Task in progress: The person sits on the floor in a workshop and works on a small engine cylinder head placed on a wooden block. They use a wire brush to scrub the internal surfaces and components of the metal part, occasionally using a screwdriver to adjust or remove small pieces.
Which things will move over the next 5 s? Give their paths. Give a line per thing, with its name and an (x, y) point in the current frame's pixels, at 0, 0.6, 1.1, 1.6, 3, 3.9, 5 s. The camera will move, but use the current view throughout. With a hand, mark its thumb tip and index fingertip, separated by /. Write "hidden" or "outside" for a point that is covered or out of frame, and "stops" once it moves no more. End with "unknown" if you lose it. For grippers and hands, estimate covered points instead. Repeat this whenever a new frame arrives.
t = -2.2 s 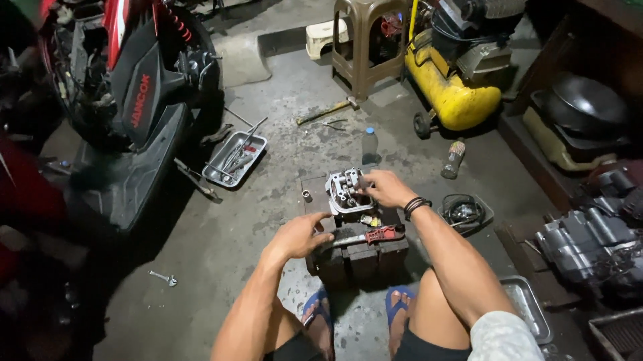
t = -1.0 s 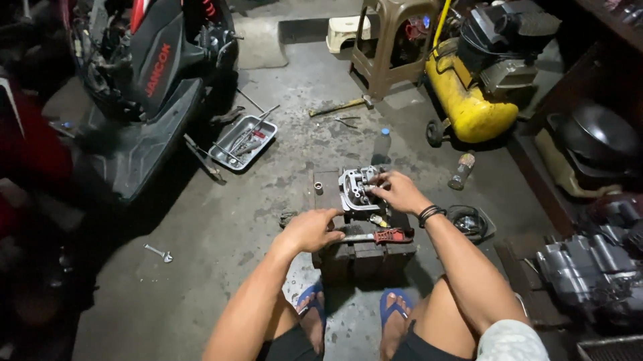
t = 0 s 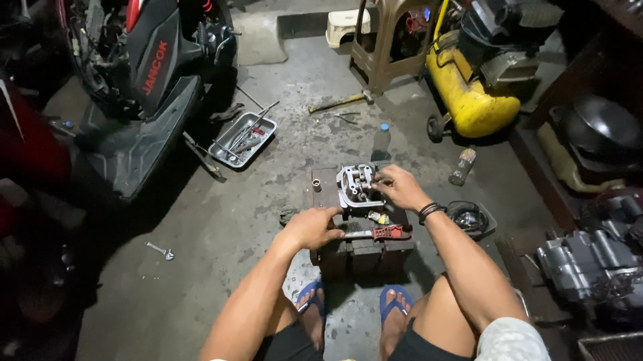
right hand: (375, 187)/(377, 181) (367, 190)/(380, 185) (368, 189)/(381, 184) (369, 191)/(380, 183) (361, 191)/(383, 172) (380, 185)/(376, 179) (372, 186)/(370, 184)

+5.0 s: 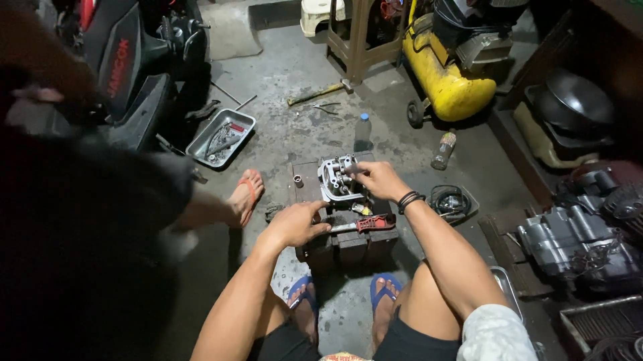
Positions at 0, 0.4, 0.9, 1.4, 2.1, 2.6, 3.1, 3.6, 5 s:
right hand: (353, 177)/(351, 175) (348, 177)/(360, 173) (350, 175)/(352, 163) (354, 175)/(348, 172) (348, 178)/(354, 169) (351, 178)/(350, 172) (349, 177)/(355, 174) (343, 187)/(360, 169) (350, 179)/(354, 175)

